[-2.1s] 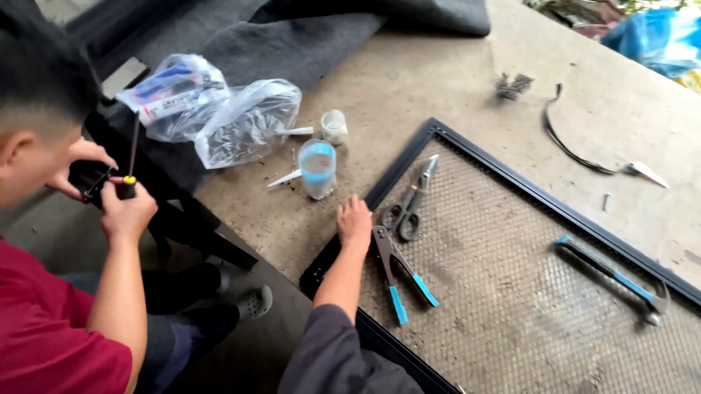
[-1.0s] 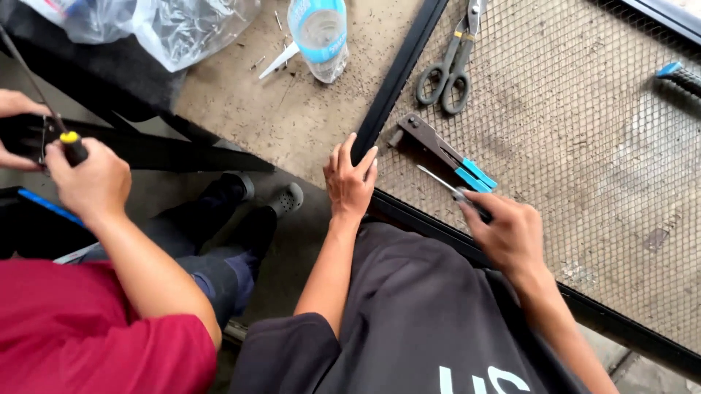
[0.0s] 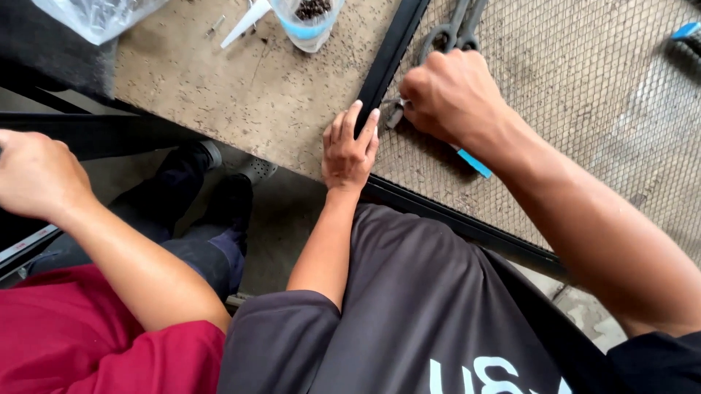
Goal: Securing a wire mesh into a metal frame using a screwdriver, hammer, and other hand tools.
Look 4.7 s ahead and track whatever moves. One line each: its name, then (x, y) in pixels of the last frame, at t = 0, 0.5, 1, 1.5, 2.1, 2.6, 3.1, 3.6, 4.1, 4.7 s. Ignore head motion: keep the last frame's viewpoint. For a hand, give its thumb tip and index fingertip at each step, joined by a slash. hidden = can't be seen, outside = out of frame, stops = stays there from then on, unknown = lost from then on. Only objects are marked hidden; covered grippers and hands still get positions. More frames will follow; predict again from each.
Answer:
clear and black handled screwdriver: (403, 105) (398, 107) (394, 109) (389, 111) (485, 177) (549, 222) (556, 269) (562, 269) (550, 264) (537, 249)
left hand: (372, 126)/(377, 112) (369, 130)/(376, 119) (372, 134)/(380, 123) (371, 131)/(378, 119) (369, 133)/(376, 124) (350, 141)/(349, 122) (359, 189)/(354, 177) (349, 184)/(348, 168) (359, 186)/(356, 190) (365, 196)/(356, 177)
right hand: (423, 87)/(435, 107) (394, 77)/(407, 93) (423, 94)/(427, 102) (413, 102)/(419, 108) (400, 88)/(398, 98) (557, 230)/(564, 221) (562, 277)/(568, 271) (567, 277)/(573, 271) (553, 272)/(562, 264) (541, 258)/(548, 251)

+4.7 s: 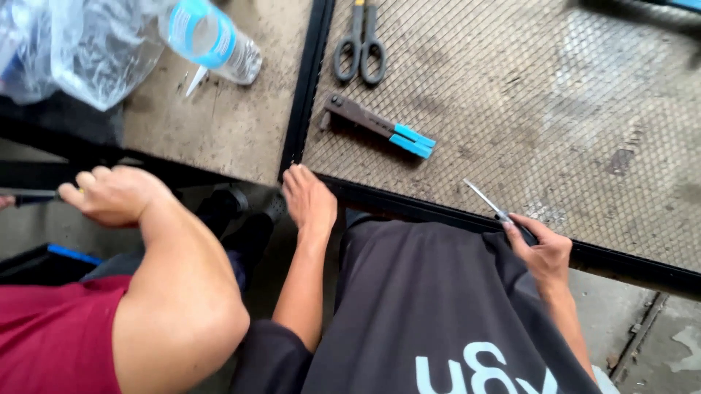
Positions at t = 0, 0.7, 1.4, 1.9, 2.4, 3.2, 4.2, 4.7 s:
clear and black handled screwdriver: (503, 217) (530, 243) (548, 242) (461, 184) (481, 188) (694, 242) outside outside
black metal frame with wire mesh: (580, 93) (580, 93) (580, 93) (580, 93) (580, 93) (580, 93) (562, 106) (552, 107)
left hand: (312, 185)/(303, 171) (457, 201)/(443, 196) (424, 198)/(437, 170) (402, 162)/(373, 127) (419, 188)/(400, 161) (557, 225)/(549, 194) (450, 217)/(435, 224) (441, 217)/(445, 229)
right hand: (509, 226)/(514, 217) (533, 255)/(542, 241) (552, 258)/(558, 245) (473, 201)/(478, 188) (494, 206)/(500, 196) (695, 259)/outside outside outside

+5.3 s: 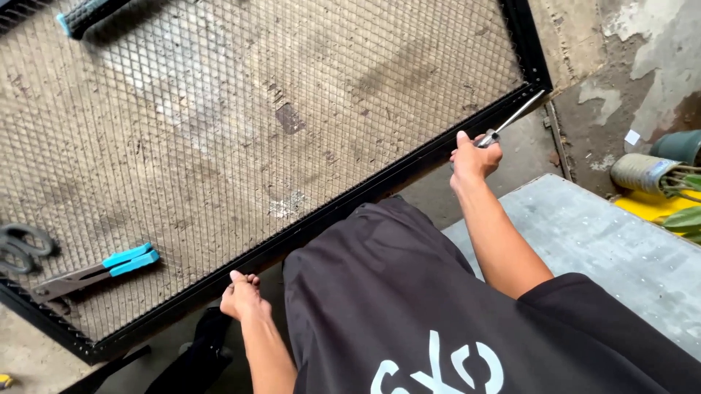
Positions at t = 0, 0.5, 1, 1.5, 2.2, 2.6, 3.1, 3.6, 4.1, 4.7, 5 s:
clear and black handled screwdriver: (502, 128) (486, 136) (302, 246) (311, 232) (287, 240) (275, 246) (260, 251) (261, 199) (392, 171) (338, 205) (257, 245)
black metal frame with wire mesh: (230, 101) (230, 103) (232, 130) stops
left hand: (233, 272)/(245, 277) (239, 268)/(241, 278) (254, 297)/(249, 293) (240, 271)/(250, 271) (250, 263)/(264, 264) (250, 263)/(265, 264) (251, 263)/(266, 264) (241, 269)/(252, 273) (252, 262)/(260, 265) (201, 328)/(201, 324) (101, 360)/(94, 361)
right hand: (464, 136)/(475, 141) (459, 156)/(468, 152) (325, 253)/(302, 236) (326, 240)/(317, 225) (293, 248)/(308, 235) (287, 249)/(294, 243) (269, 245)/(274, 239) (285, 222)/(276, 201) (384, 200)/(394, 193) (347, 225)/(348, 214) (272, 263)/(272, 255)

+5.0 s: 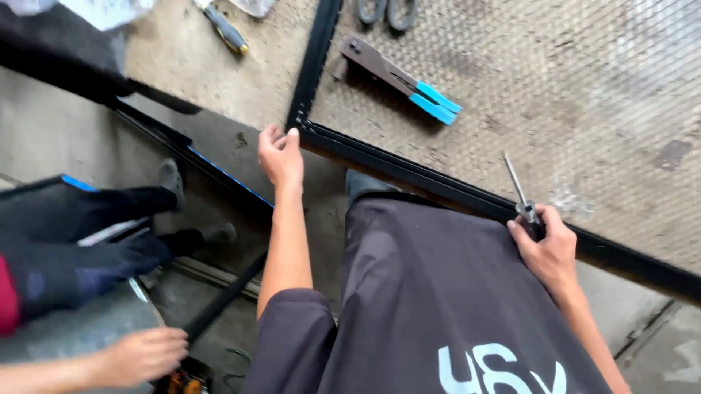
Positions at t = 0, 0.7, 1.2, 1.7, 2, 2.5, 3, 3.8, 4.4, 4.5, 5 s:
clear and black handled screwdriver: (524, 204) (511, 209) (511, 218) (502, 224) (499, 222) (499, 216) (492, 213) (490, 216) (486, 209) stops
black metal frame with wire mesh: (608, 93) (587, 101) (593, 106) (616, 100) (617, 99) (642, 83) (624, 82) (628, 81) (567, 92) (564, 79) (584, 84)
left hand: (294, 136)/(279, 129) (298, 117)/(288, 117) (296, 117)/(287, 118) (291, 117)/(284, 113) (290, 115)/(282, 112) outside outside outside outside outside outside
right hand: (513, 227)/(525, 223) (469, 196)/(499, 217) (468, 197)/(504, 224) (463, 199)/(480, 217) (464, 201)/(479, 218) (459, 202)/(475, 214) (453, 200)/(471, 211) (454, 197)/(470, 208) (451, 189)/(464, 201) (450, 188)/(462, 200) (456, 189)/(465, 201)

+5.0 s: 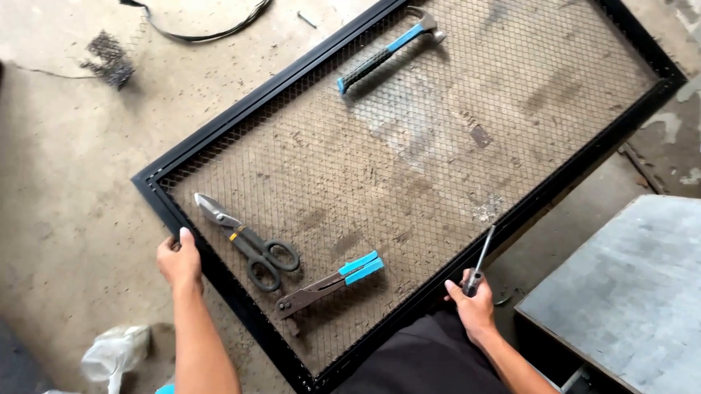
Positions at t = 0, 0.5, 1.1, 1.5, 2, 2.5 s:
clear and black handled screwdriver: (479, 269) (490, 267) (552, 217) (560, 203) (572, 197) (556, 163)
black metal frame with wire mesh: (411, 159) (418, 162) (429, 161) (437, 130) (440, 118) (411, 91)
left hand: (182, 230)/(179, 238) (175, 235)/(173, 227) (290, 73)/(278, 64) (318, 74)/(298, 60) (312, 68)/(299, 55) (274, 23)/(266, 9)
right hand: (449, 283)/(462, 281) (462, 273)/(475, 269) (524, 224)/(529, 225) (532, 211)/(538, 219) (541, 202)/(554, 206) (526, 172)/(539, 176)

